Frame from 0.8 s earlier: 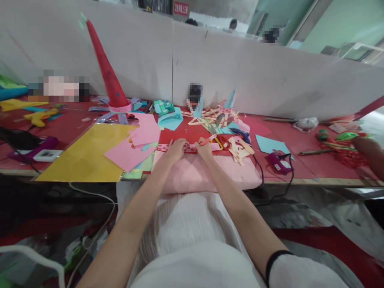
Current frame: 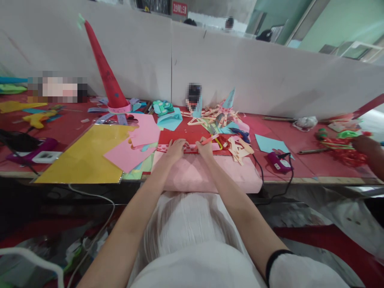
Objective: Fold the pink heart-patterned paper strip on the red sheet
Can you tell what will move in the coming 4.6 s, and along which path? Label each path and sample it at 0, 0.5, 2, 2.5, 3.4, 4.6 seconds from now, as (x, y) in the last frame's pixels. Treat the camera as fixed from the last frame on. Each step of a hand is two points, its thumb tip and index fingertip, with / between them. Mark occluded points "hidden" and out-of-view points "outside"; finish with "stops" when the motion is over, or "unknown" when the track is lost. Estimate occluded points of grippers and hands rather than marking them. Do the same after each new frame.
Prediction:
right hand: (197, 142)/(202, 144) (196, 144)/(201, 146) (198, 136)/(197, 138) (201, 134)/(199, 137) (196, 140)/(200, 144) (195, 141)/(200, 144)

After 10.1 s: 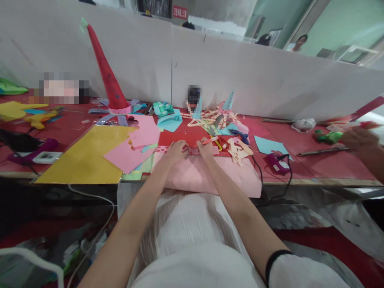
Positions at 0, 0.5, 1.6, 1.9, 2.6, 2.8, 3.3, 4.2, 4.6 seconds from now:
right hand: (198, 141)/(202, 145) (197, 142)/(201, 145) (196, 142)/(201, 145) (195, 140)/(199, 145) (198, 141)/(202, 144) (204, 138)/(206, 142) (204, 139)/(205, 144) (200, 135)/(203, 143) (204, 135)/(205, 142)

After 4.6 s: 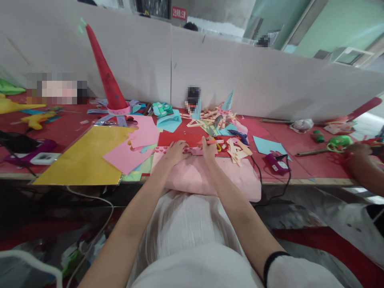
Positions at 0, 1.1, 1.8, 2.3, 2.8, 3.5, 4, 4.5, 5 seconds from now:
right hand: (203, 135)/(205, 143) (199, 142)/(204, 146) (199, 143)/(204, 146) (197, 142)/(202, 147) (198, 144)/(203, 146) stops

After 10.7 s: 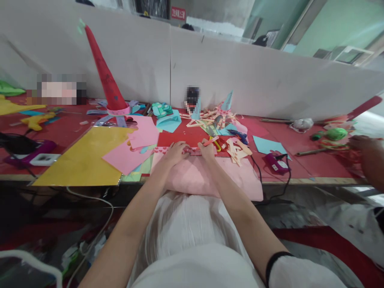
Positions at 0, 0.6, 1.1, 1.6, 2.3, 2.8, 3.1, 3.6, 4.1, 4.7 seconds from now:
left hand: (188, 152)/(190, 149) (188, 153)/(189, 148) (188, 152)/(189, 148) (188, 152)/(189, 148) (182, 146)/(187, 144) (187, 151)/(188, 147) stops
right hand: (199, 143)/(204, 146) (200, 143)/(204, 145) (199, 144)/(204, 146) (202, 140)/(205, 144) (199, 138)/(204, 144) (204, 136)/(206, 143) (204, 137)/(206, 143) (202, 137)/(204, 144) (201, 137)/(204, 145) (196, 138)/(201, 146)

